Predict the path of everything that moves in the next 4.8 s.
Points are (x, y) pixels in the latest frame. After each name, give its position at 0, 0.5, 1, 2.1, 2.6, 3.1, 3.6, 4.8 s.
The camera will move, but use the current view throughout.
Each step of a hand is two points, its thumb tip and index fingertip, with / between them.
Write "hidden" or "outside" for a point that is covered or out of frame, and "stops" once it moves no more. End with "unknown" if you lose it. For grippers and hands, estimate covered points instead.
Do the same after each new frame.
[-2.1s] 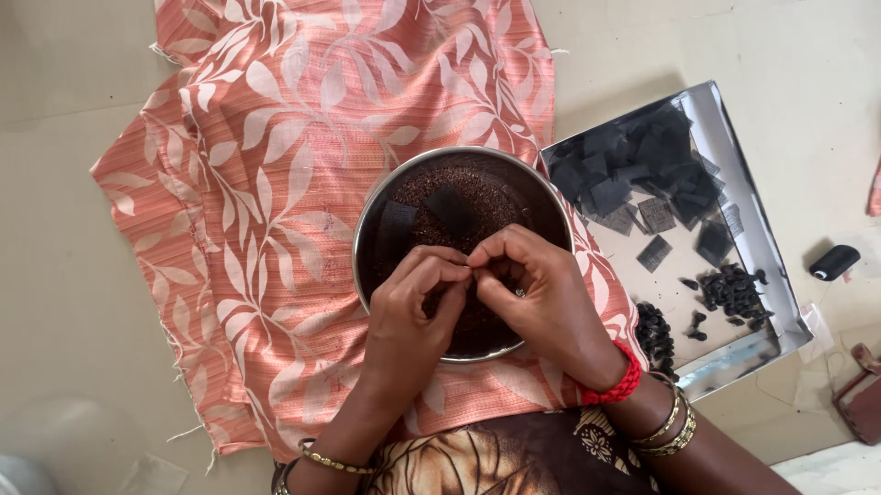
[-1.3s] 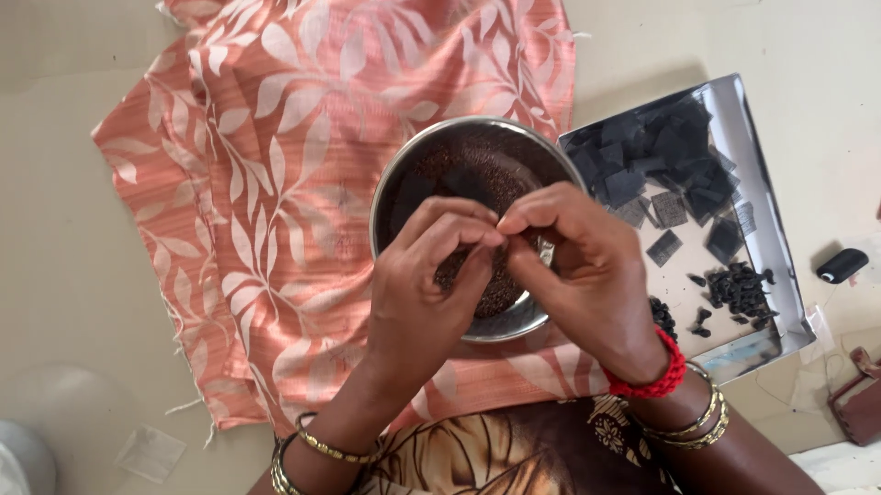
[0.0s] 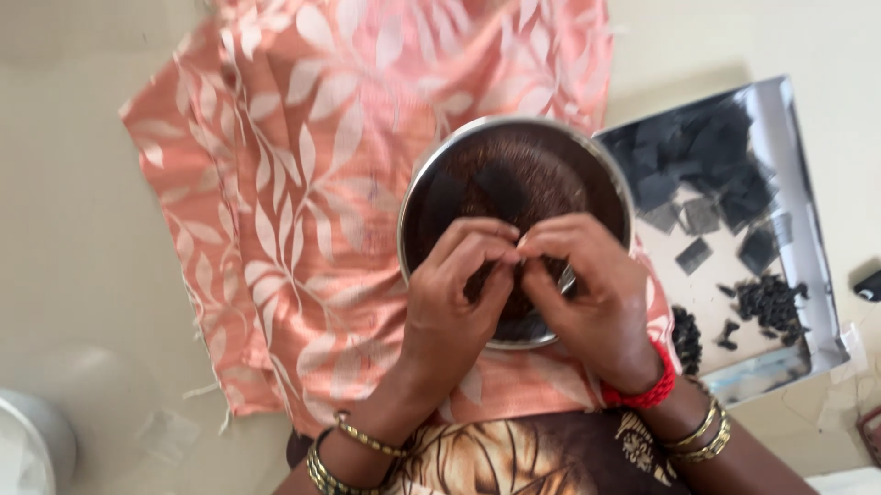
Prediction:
steel bowl of brown seeds: (516, 231) (516, 231) (516, 231) (516, 231) (516, 231) (516, 231) (534, 262) (693, 274)
small black mesh bundle: (519, 254) (525, 242) (530, 256) (568, 280) (628, 308) (541, 268) (575, 273) (814, 290)
left hand: (510, 266)/(510, 254) (517, 259)/(516, 252) (521, 267)/(516, 263) (527, 270)/(533, 261) (511, 263)/(522, 256) (498, 265)/(502, 245) (462, 237)/(455, 223) (644, 233)/(665, 213)
right hand: (530, 259)/(531, 246) (530, 258)/(535, 242) (537, 265)/(543, 239) (592, 288)/(595, 262) (641, 327)/(669, 298) (550, 284)/(549, 262) (586, 291)/(590, 273) (827, 304)/(825, 294)

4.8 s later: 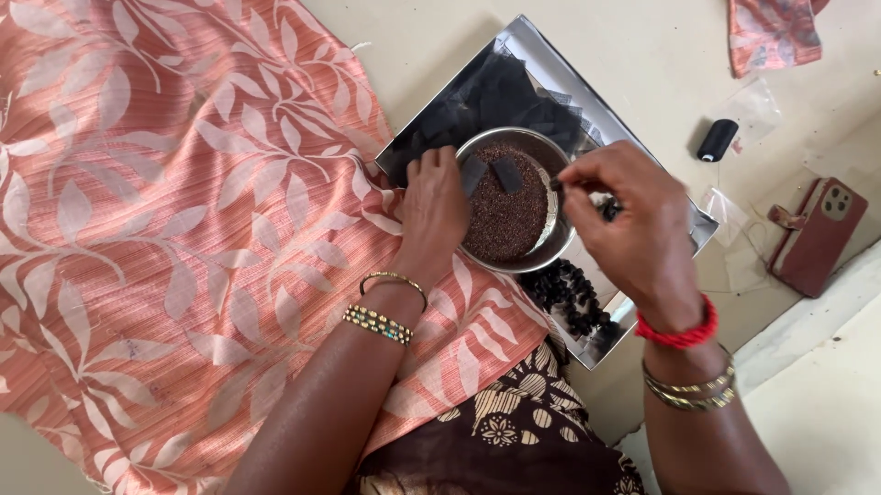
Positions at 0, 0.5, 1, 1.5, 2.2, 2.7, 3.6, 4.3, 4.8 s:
small black mesh bundle: (555, 184) (500, 212) (498, 210) (489, 211) (484, 213) (493, 213) (494, 212) (512, 192) (505, 201)
left hand: (448, 190)/(451, 162) (489, 206)/(492, 197) (487, 216)/(489, 195) (484, 217)/(486, 202) (481, 218)/(482, 203) (484, 215)/(482, 208) (483, 217)/(488, 209) (485, 205)/(494, 198) (487, 211)/(488, 203)
right hand: (572, 190)/(563, 184) (517, 217)/(511, 213) (510, 216)/(507, 204) (495, 217)/(494, 212) (493, 215)/(491, 211) (497, 208)/(499, 204) (496, 213)/(498, 209) (523, 190)/(524, 187) (516, 203)/(518, 198)

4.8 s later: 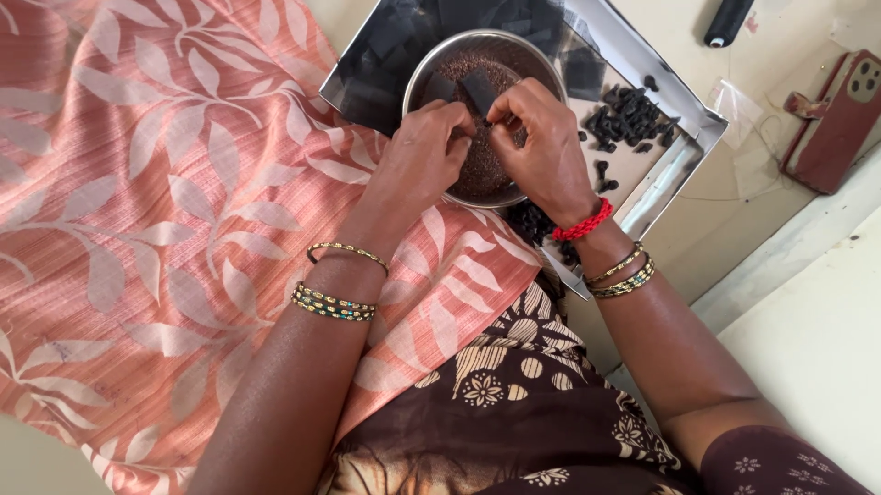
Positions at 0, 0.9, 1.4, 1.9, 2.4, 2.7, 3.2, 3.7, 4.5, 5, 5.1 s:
small black mesh bundle: (485, 125) (481, 127) (493, 114) (478, 129) (467, 141) (464, 142) (463, 140) (463, 142) (463, 141) (469, 132) (483, 112)
right hand: (498, 127)/(499, 119) (496, 128)/(495, 123) (506, 112)/(505, 111) (497, 120)/(492, 123) (481, 147)/(479, 135) (480, 148)/(477, 139) (478, 148)/(477, 136) (476, 150)/(474, 140) (474, 145)/(474, 139) (479, 141)/(478, 138) (498, 113)/(496, 117)

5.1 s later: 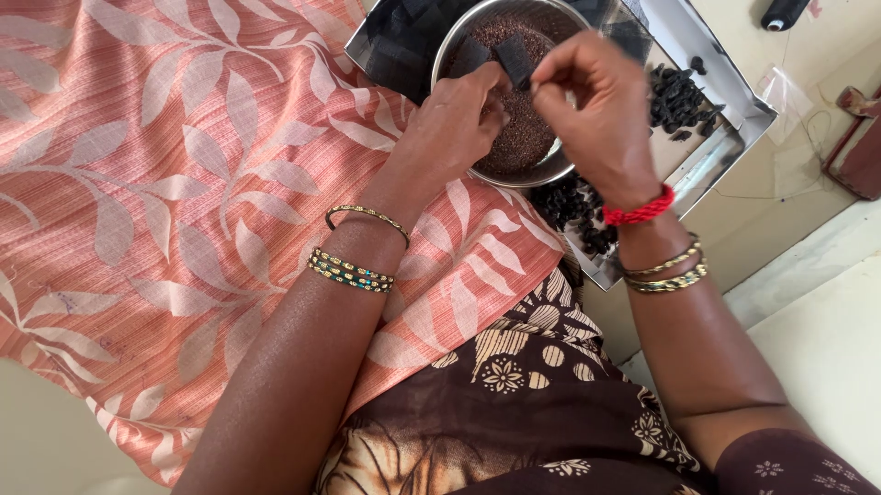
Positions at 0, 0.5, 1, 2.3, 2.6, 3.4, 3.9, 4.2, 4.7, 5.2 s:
steel bowl of brown seeds: (518, 88) (518, 88) (518, 88) (241, 315) (171, 394) (172, 380) (192, 376) (193, 372) (211, 356) (192, 366)
small black mesh bundle: (524, 85) (555, 55) (513, 122) (256, 357) (180, 423) (240, 353) (252, 349) (199, 390) outside (229, 371)
left hand: (501, 112)/(501, 88) (496, 120)/(496, 108) (480, 102)/(483, 94) (161, 358)/(153, 347) (136, 420)/(129, 411) (159, 381)/(167, 386) (176, 376)/(180, 395) (175, 374)/(184, 392) (189, 367)/(206, 396) (180, 376)/(195, 408)
right hand: (541, 87)/(539, 91) (582, 59)/(596, 41) (524, 124)/(525, 119) (302, 352)/(273, 359) (221, 417)/(195, 420) (258, 345)/(241, 344) (272, 344)/(256, 341) (226, 387)/(202, 392) outside (250, 364)/(233, 363)

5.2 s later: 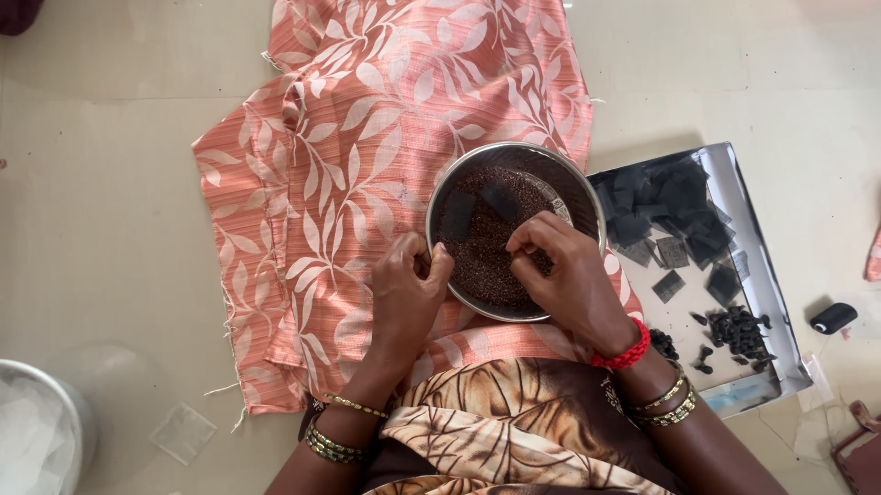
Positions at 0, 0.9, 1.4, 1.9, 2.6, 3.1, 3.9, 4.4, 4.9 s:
steel bowl of brown seeds: (516, 231) (676, 287) (654, 281) (641, 282) (642, 266) stops
small black mesh bundle: (505, 253) (711, 267) (718, 264) (709, 264) (631, 282) (653, 273) (657, 273) (665, 279) (740, 264)
left hand: (443, 245)/(429, 271) (616, 255)/(594, 256) (604, 244)/(596, 237) (592, 237)/(593, 231) (630, 241)/(637, 237) (643, 274)/(650, 273) (651, 274)/(653, 276) (653, 280)/(661, 273) (724, 262)/(736, 262)
right hand: (519, 256)/(517, 249) (723, 278)/(727, 272) (733, 275)/(731, 273) (723, 276)/(723, 269) (635, 293)/(637, 284) (661, 279)/(661, 275) (667, 279)/(670, 275) (670, 284)/(677, 277) (752, 272)/(756, 261)

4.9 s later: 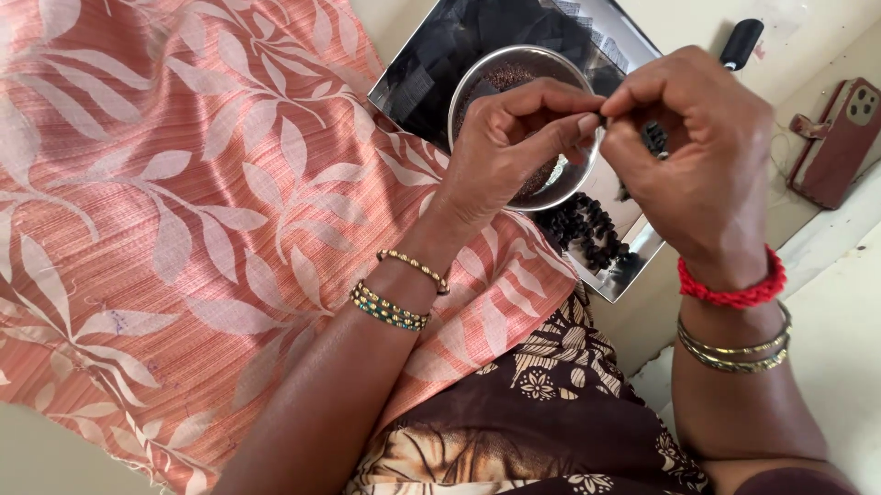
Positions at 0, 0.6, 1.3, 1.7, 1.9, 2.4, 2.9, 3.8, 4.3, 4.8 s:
small black mesh bundle: (602, 117) (596, 131) (563, 137) (549, 138) (542, 142) (536, 143) (535, 188) (513, 181) (536, 140) (532, 150)
left hand: (583, 123)/(599, 110) (585, 122)/(600, 110) (557, 128)/(565, 125) (545, 132)/(552, 129) (540, 135)/(548, 133) (534, 136)/(541, 135) (538, 189)/(538, 188) (508, 188)/(506, 185) (535, 148)/(545, 136) (528, 148)/(536, 149)
right hand: (618, 122)/(615, 109) (612, 123)/(615, 125) (579, 132)/(580, 121) (565, 137)/(566, 126) (558, 139)/(561, 129) (548, 141)/(548, 135) (558, 194)/(560, 191) (519, 192)/(520, 190) (542, 140)/(543, 137) (545, 152)/(543, 150)

